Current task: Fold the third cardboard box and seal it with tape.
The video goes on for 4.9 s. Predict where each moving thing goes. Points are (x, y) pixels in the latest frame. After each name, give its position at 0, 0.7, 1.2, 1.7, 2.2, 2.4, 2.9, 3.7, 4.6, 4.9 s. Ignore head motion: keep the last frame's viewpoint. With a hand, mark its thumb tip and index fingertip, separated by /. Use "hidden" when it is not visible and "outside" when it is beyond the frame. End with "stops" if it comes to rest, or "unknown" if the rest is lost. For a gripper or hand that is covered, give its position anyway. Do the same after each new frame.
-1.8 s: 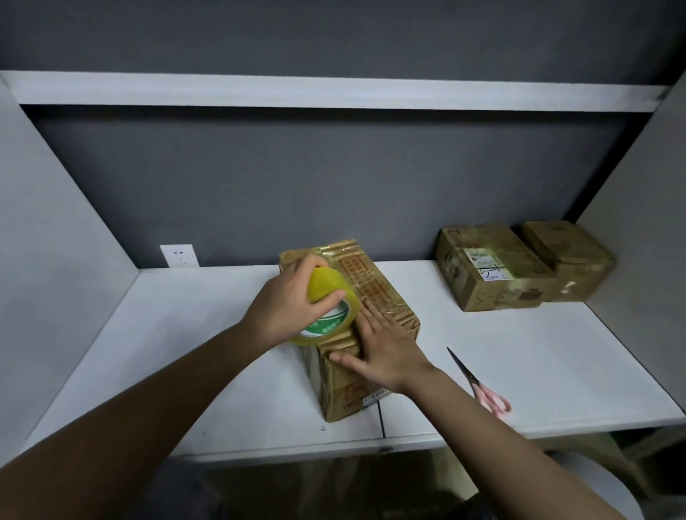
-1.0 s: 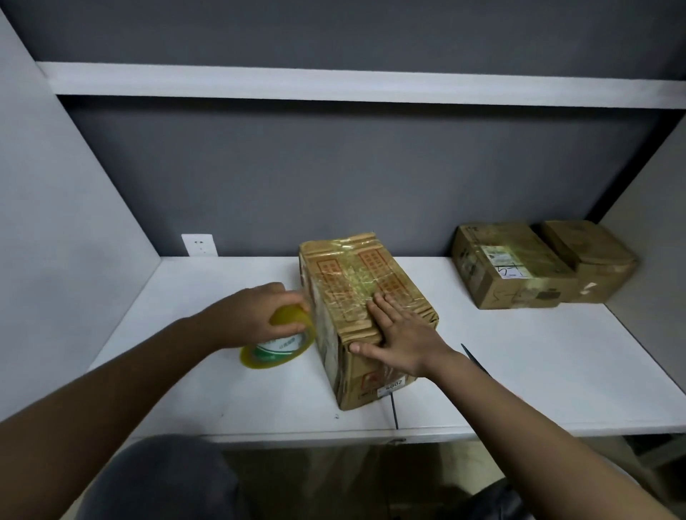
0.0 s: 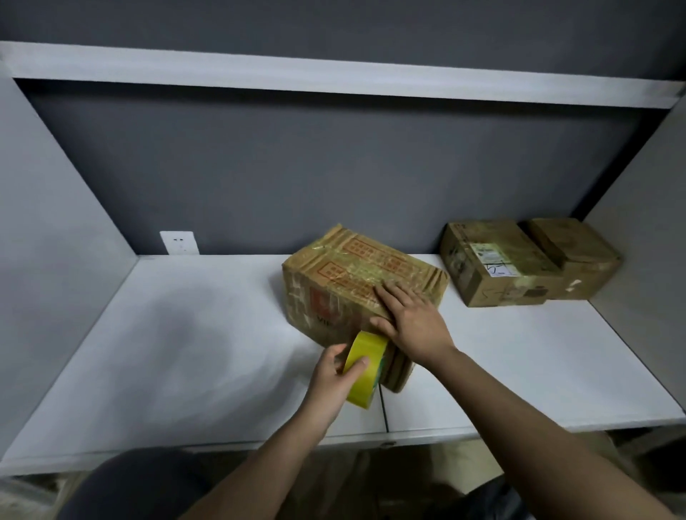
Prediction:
yellow tape roll: (366, 369) (365, 395) (373, 380) (375, 378) (376, 374) (376, 374) (376, 374) (371, 384) (360, 404) (375, 411)
pink-handled scissors: (491, 393) (491, 393) (491, 393) (491, 393) (491, 393) (510, 381) (509, 379) (443, 379) (420, 385) (456, 400)
left hand: (364, 356)/(357, 348) (373, 355)/(378, 376) (376, 352)/(381, 362) (381, 358)/(361, 345) (481, 362)/(471, 345) (481, 371)/(470, 349) (455, 358)/(452, 350) (380, 372)/(359, 365) (358, 392)/(359, 395) (373, 412)/(366, 410)
right hand: (371, 315)/(377, 280) (378, 306)/(376, 274) (377, 310)/(376, 275) (409, 285)/(410, 263) (499, 379)/(497, 370) (494, 382)/(494, 383) (488, 384)/(492, 389) (428, 383)/(430, 375) (418, 393)/(421, 386) (464, 412)/(451, 405)

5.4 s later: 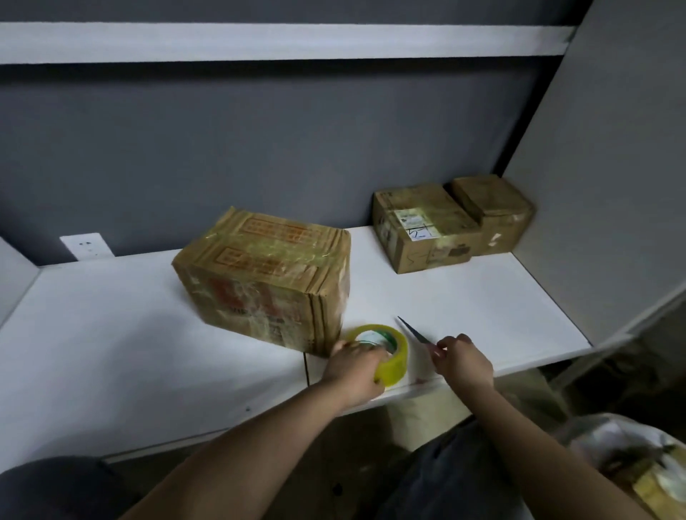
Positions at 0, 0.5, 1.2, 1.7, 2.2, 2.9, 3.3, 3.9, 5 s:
cardboard box with red print: (268, 279) (268, 279) (269, 279) (273, 278) (251, 299) (247, 304) (250, 308) (251, 306) (262, 300)
pink-handled scissors: (427, 343) (418, 338) (396, 329) stops
left hand: (381, 375)/(385, 352) (373, 371)/(379, 357) (275, 297)/(263, 252) (280, 306)/(273, 260) (241, 329)/(251, 285) (221, 273)/(192, 243) (216, 275)/(196, 247) (211, 271)/(199, 241) (226, 298)/(220, 283)
right hand: (433, 343)/(440, 349) (427, 343)/(433, 343) (285, 297)/(290, 263) (301, 308)/(301, 271) (274, 320)/(280, 285) (265, 280)/(278, 257) (260, 243)/(288, 246) (304, 268)/(323, 260) (289, 280)/(291, 284)

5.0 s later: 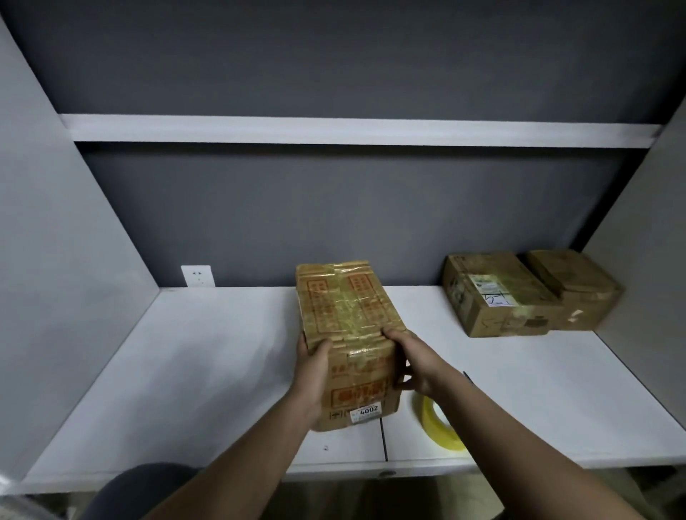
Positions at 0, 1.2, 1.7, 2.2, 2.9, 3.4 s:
cardboard box with red print: (349, 343) (442, 288) stops
yellow tape roll: (446, 422) (446, 422) (450, 413) (410, 381) (322, 320) (323, 324)
pink-handled scissors: (468, 378) (468, 378) (499, 398) (483, 385) (361, 309) (359, 308)
left hand: (332, 337)/(325, 323) (430, 282)/(407, 274) (436, 430)/(448, 400) (407, 386)/(409, 375) (321, 325)/(320, 318) (322, 333)/(325, 319)
right hand: (383, 328)/(382, 332) (490, 283)/(499, 290) (488, 432)/(496, 408) (479, 415)/(478, 389) (357, 341)/(368, 329) (359, 330)/(368, 325)

